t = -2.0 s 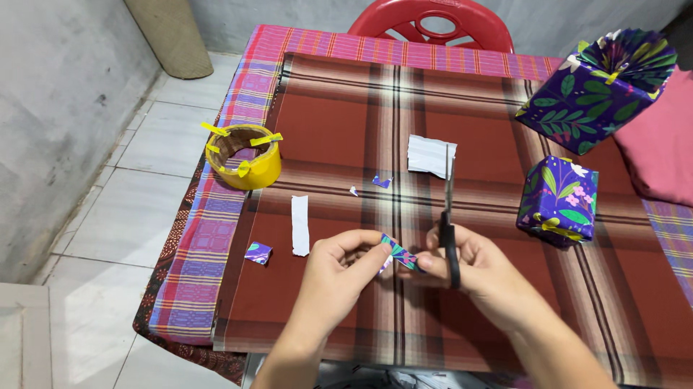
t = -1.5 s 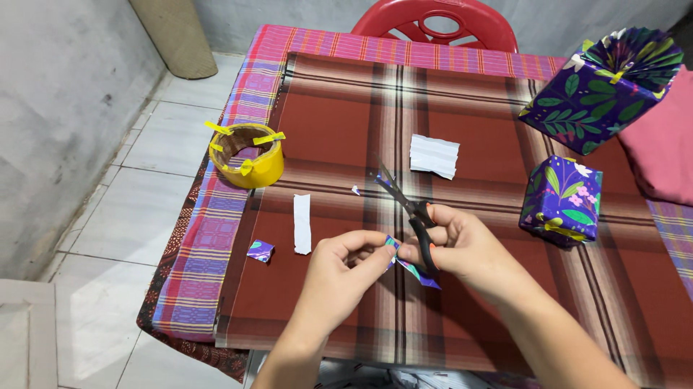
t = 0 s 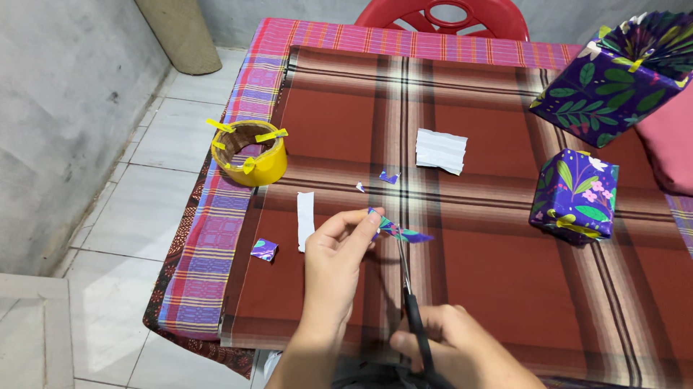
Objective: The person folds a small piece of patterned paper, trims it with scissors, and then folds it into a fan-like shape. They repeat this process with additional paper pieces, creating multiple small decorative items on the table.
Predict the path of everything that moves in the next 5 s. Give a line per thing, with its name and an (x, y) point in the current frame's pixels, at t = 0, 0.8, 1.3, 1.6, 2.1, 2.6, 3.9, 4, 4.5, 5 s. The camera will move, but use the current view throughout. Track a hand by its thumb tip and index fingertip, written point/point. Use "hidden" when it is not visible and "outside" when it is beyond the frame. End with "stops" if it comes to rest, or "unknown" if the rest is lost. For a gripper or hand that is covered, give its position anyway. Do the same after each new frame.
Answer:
black scissors with orange-lined handles: (408, 294) (408, 286) (407, 283) (407, 281) (460, 246) (466, 212) (502, 215) (503, 233) (515, 226) (520, 207)
folded strip of purple patterned paper: (394, 229) (396, 234) (391, 231) (386, 228) (372, 217) (416, 196) (423, 209) (425, 211) (442, 234) (429, 232)
left hand: (371, 222)/(377, 218) (378, 223)/(380, 224) (375, 223)/(379, 222) (375, 223)/(378, 220) (358, 213)/(362, 208) (404, 208)/(399, 206) (408, 225)/(406, 227) (413, 222)/(411, 222) (437, 251)/(431, 241) (412, 236)/(418, 222)
right hand: (397, 344)/(408, 355) (392, 331)/(407, 352) (393, 327)/(407, 352) (393, 326)/(410, 353) (466, 280)/(488, 261) (508, 223)/(503, 202) (479, 234)/(453, 232) (457, 246)/(451, 231) (456, 239)/(463, 217) (473, 232)/(457, 227)

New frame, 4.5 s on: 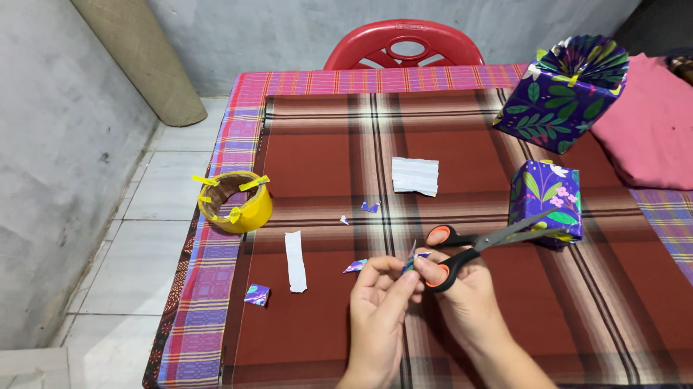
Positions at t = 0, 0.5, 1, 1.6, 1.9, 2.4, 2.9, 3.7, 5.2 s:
black scissors with orange-lined handles: (478, 244) (478, 227) (400, 299) (404, 289) (403, 285) (406, 287) (405, 285) (447, 256) (447, 256)
folded strip of purple patterned paper: (413, 260) (400, 260) (380, 241) (385, 241) (386, 243) (386, 244) (384, 243) (390, 256) (403, 255)
left hand: (409, 277)/(404, 268) (384, 266)/(389, 251) (371, 249)/(376, 247) (381, 251)/(381, 252) (384, 252)/(384, 254) (384, 254)/(384, 257) (381, 252)/(382, 255) (376, 262)/(379, 266) (392, 267)/(393, 260)
right hand: (425, 263)/(431, 241) (440, 255)/(428, 251) (397, 358)/(410, 348) (399, 340)/(407, 341) (398, 337)/(405, 338) (398, 336)/(406, 339) (398, 329)/(407, 335) (442, 292)/(434, 276) (417, 268)/(412, 243)

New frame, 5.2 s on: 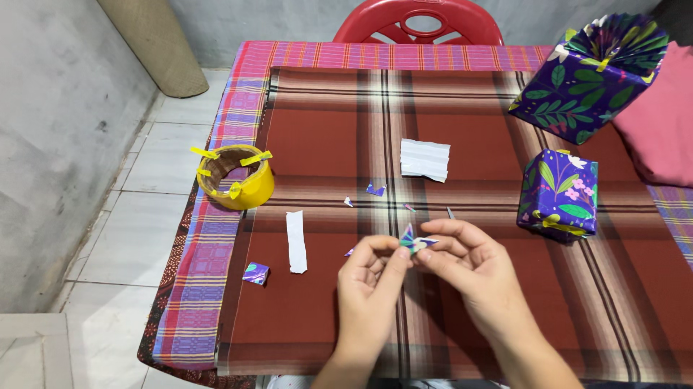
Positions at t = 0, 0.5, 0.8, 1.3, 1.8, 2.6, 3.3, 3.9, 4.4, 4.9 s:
black scissors with orange-lined handles: (462, 240) (464, 259) (480, 278) (477, 254) stops
folded strip of purple patterned paper: (415, 241) (394, 256) (402, 266) (401, 248) (427, 251) (429, 266) (408, 269) (404, 255) (410, 254) (400, 255)
left hand: (403, 254)/(404, 246) (380, 250)/(389, 242) (390, 260)/(398, 248) (383, 254)/(379, 247) (404, 262)/(406, 259) (413, 274)/(414, 263) (397, 260)/(393, 255) (389, 260)/(390, 254) (402, 261)/(400, 256) (395, 260)/(397, 256)
right hand: (429, 256)/(425, 230) (470, 286)/(496, 286) (494, 304)/(518, 307) (498, 282)/(514, 268) (427, 265)/(420, 251) (435, 266)/(424, 251) (425, 276)/(423, 246) (449, 249)/(448, 222) (424, 260)/(416, 256) (456, 258)/(462, 238)

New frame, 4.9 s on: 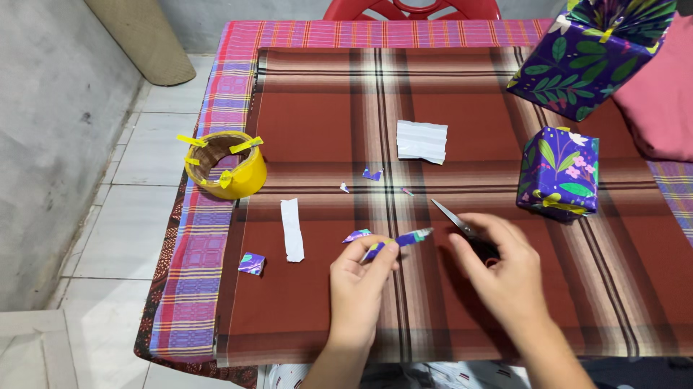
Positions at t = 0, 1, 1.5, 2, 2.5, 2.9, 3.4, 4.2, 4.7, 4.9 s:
black scissors with orange-lined handles: (472, 233) (488, 252) (488, 305) (472, 335) (466, 329) (462, 326) stops
folded strip of purple patterned paper: (397, 242) (388, 244) (400, 265) (414, 267) (410, 259) (406, 255) stops
left hand: (392, 247)/(394, 242) (392, 249)/(384, 241) (398, 261)/(403, 254) (409, 266)/(412, 258) (406, 259)/(406, 251) (401, 256)/(400, 248) stops
right hand: (455, 243)/(460, 222) (507, 279)/(526, 274) (510, 362)/(516, 345) outside/(511, 375) outside/(506, 372) (494, 388)/(504, 371) (496, 388)/(506, 369) (500, 388)/(508, 367) (496, 384)/(512, 363) (493, 378)/(512, 361)

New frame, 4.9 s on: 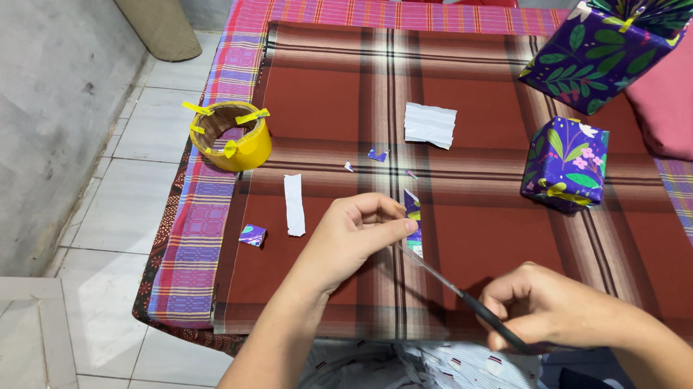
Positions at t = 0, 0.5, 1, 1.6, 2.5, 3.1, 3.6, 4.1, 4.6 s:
black scissors with orange-lined handles: (463, 295) (491, 229) (492, 218) stops
folded strip of purple patterned paper: (413, 224) (390, 201) (426, 215) (433, 232) (433, 216) (471, 227) (457, 228) (448, 217) (443, 212)
left hand: (408, 226)/(407, 223) (390, 202)/(386, 198) (430, 223)/(423, 219) (433, 243)/(437, 230) (429, 223)/(423, 213) (424, 231)/(439, 205) (439, 231)/(436, 227) (436, 228)/(428, 223) (436, 222)/(431, 223)
right hand: (490, 350)/(510, 336) (502, 263)/(533, 258) (449, 228)/(443, 219) (456, 231)/(449, 211) (448, 233)/(442, 216) (478, 236)/(457, 225) (457, 237)/(439, 230) (457, 237)/(449, 218) (451, 234)/(447, 220)

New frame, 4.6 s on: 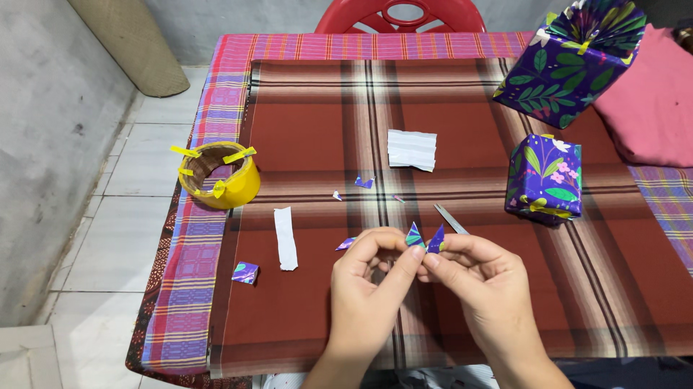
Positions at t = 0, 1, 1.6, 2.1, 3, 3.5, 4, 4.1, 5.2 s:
folded strip of purple patterned paper: (424, 241) (404, 229) (414, 238) (412, 244) (409, 232) (413, 234) (410, 232) (411, 232) (408, 241)
left hand: (418, 253)/(413, 253) (394, 241)/(395, 239) (406, 259)/(408, 247) (403, 265)/(407, 252) (403, 246)/(400, 237) (408, 251)/(408, 237) (403, 245)/(404, 232) (404, 246)/(405, 233) (393, 245)/(404, 241)
right hand: (435, 261)/(430, 247) (414, 242)/(413, 222) (433, 232)/(425, 231) (429, 249)/(422, 233) (427, 245)/(418, 232) (430, 247)/(422, 236) (426, 254)/(425, 234) (425, 253)/(424, 234) (422, 254)/(419, 234)

